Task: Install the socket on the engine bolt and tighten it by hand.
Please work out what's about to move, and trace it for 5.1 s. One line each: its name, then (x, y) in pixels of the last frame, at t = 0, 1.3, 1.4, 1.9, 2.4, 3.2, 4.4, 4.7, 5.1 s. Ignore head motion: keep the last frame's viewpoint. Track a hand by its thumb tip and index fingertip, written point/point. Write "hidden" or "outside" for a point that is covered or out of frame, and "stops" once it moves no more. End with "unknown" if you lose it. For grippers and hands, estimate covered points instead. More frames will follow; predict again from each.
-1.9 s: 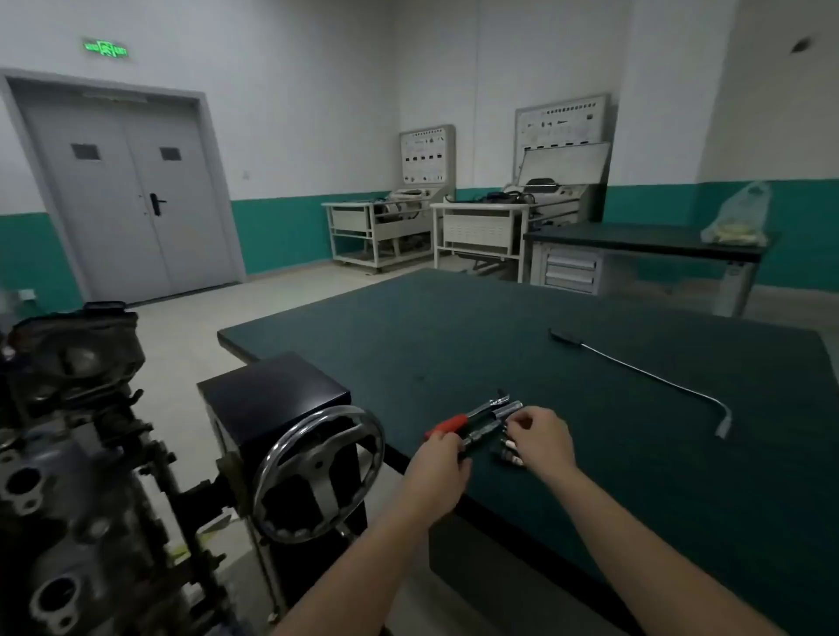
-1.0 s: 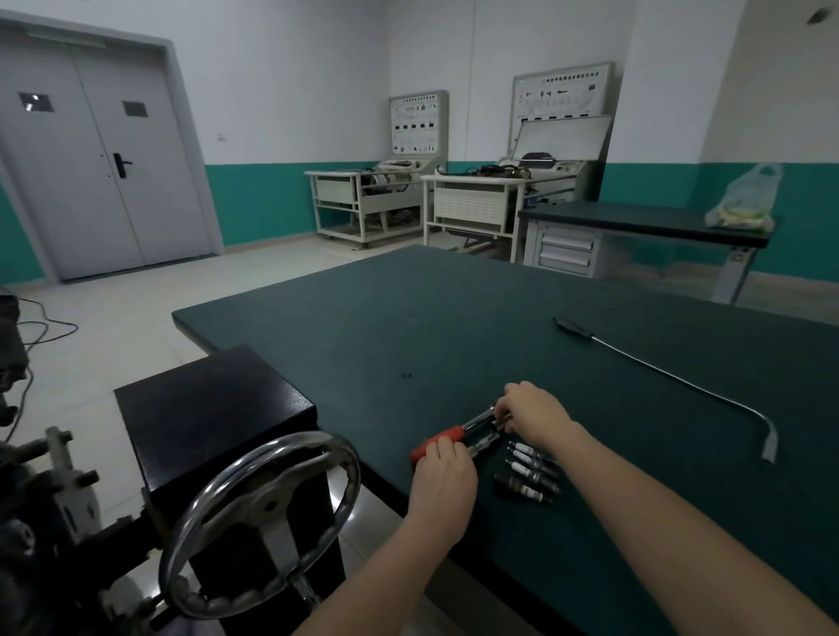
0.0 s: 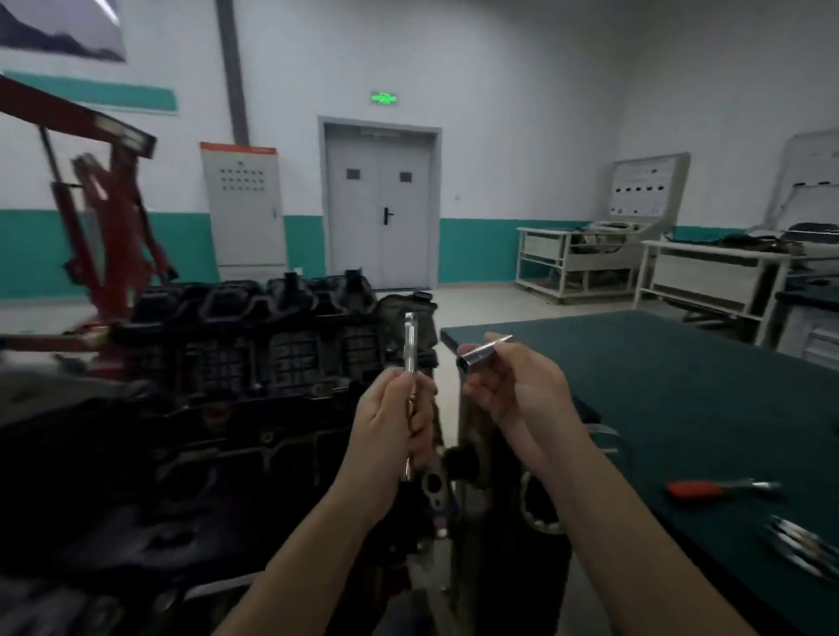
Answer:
chrome extension bar: (410, 387) (216, 390) (216, 393) (235, 396) (242, 420) (254, 415) hidden hidden hidden
chrome deep socket: (482, 353) (286, 343) (285, 345) (302, 347) (294, 360) (299, 384) hidden hidden hidden
left hand: (408, 376)/(430, 392) (225, 389)/(210, 419) (225, 390)/(209, 421) (248, 390)/(228, 422) (263, 413)/(243, 440) (266, 416)/(241, 445) unknown
right hand: (491, 341)/(480, 343) (271, 329)/(282, 340) (270, 333)/(280, 341) (286, 333)/(294, 340) (293, 307)/(275, 303) (325, 332)/(310, 335) unknown

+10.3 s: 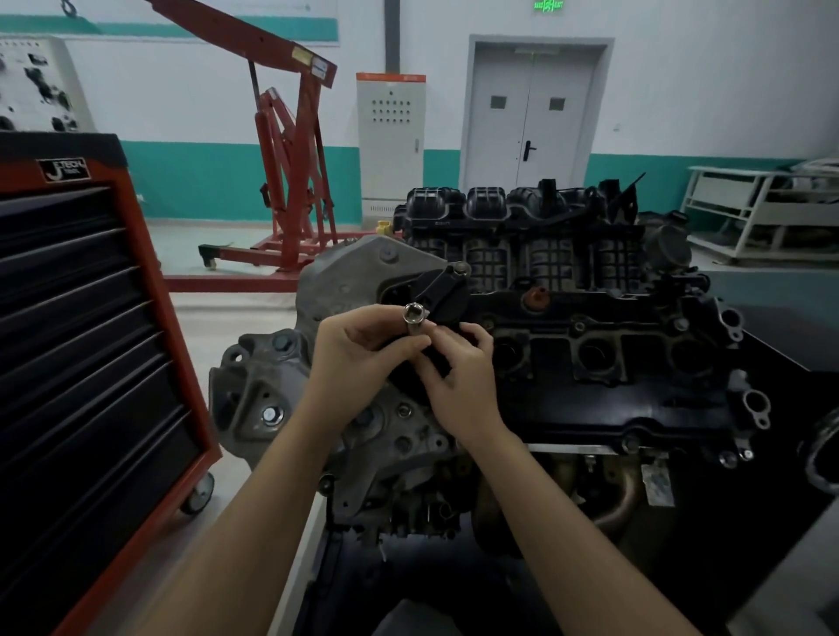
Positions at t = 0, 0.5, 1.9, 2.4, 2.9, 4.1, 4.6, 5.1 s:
chrome extension bar: (414, 317) (408, 333) (428, 334) (424, 325) (424, 322) (427, 331) (416, 330) (411, 327)
left hand: (423, 345)/(425, 310) (433, 352)/(431, 328) (434, 349)/(430, 326) (430, 348)/(430, 322) (427, 346)/(430, 316) stops

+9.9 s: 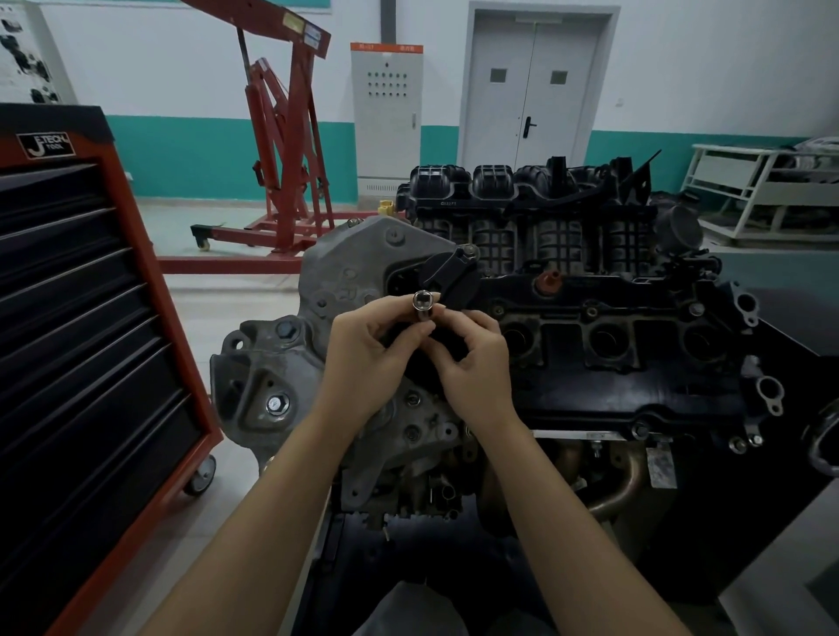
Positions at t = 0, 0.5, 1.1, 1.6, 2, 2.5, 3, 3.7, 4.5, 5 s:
chrome extension bar: (423, 303) (429, 308) (425, 306) (427, 307) (423, 305) (422, 314) (426, 309) (418, 319) (425, 306) (423, 300)
left hand: (427, 326)/(437, 291) (436, 329)/(441, 302) (433, 330)/(438, 303) (434, 332)/(441, 306) (435, 333)/(438, 305) (441, 333)/(434, 314) (440, 333)/(436, 312) (440, 335)/(434, 314) (438, 331)/(432, 307) (436, 328)/(434, 299)

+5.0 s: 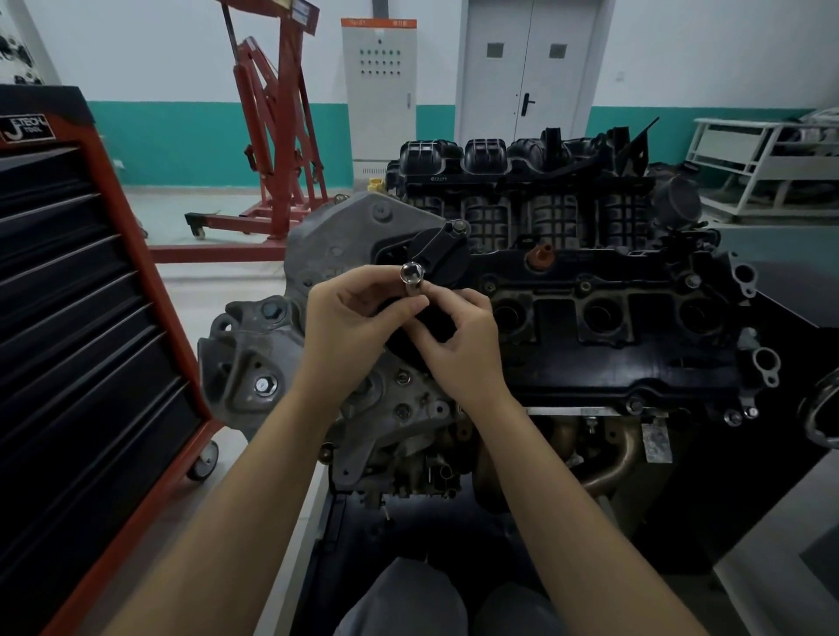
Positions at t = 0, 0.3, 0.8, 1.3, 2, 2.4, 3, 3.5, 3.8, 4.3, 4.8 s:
chrome extension bar: (412, 277) (416, 288) (416, 283) (411, 281) (420, 281) (418, 281) (418, 290) (410, 294) (413, 287) (418, 285) (411, 276)

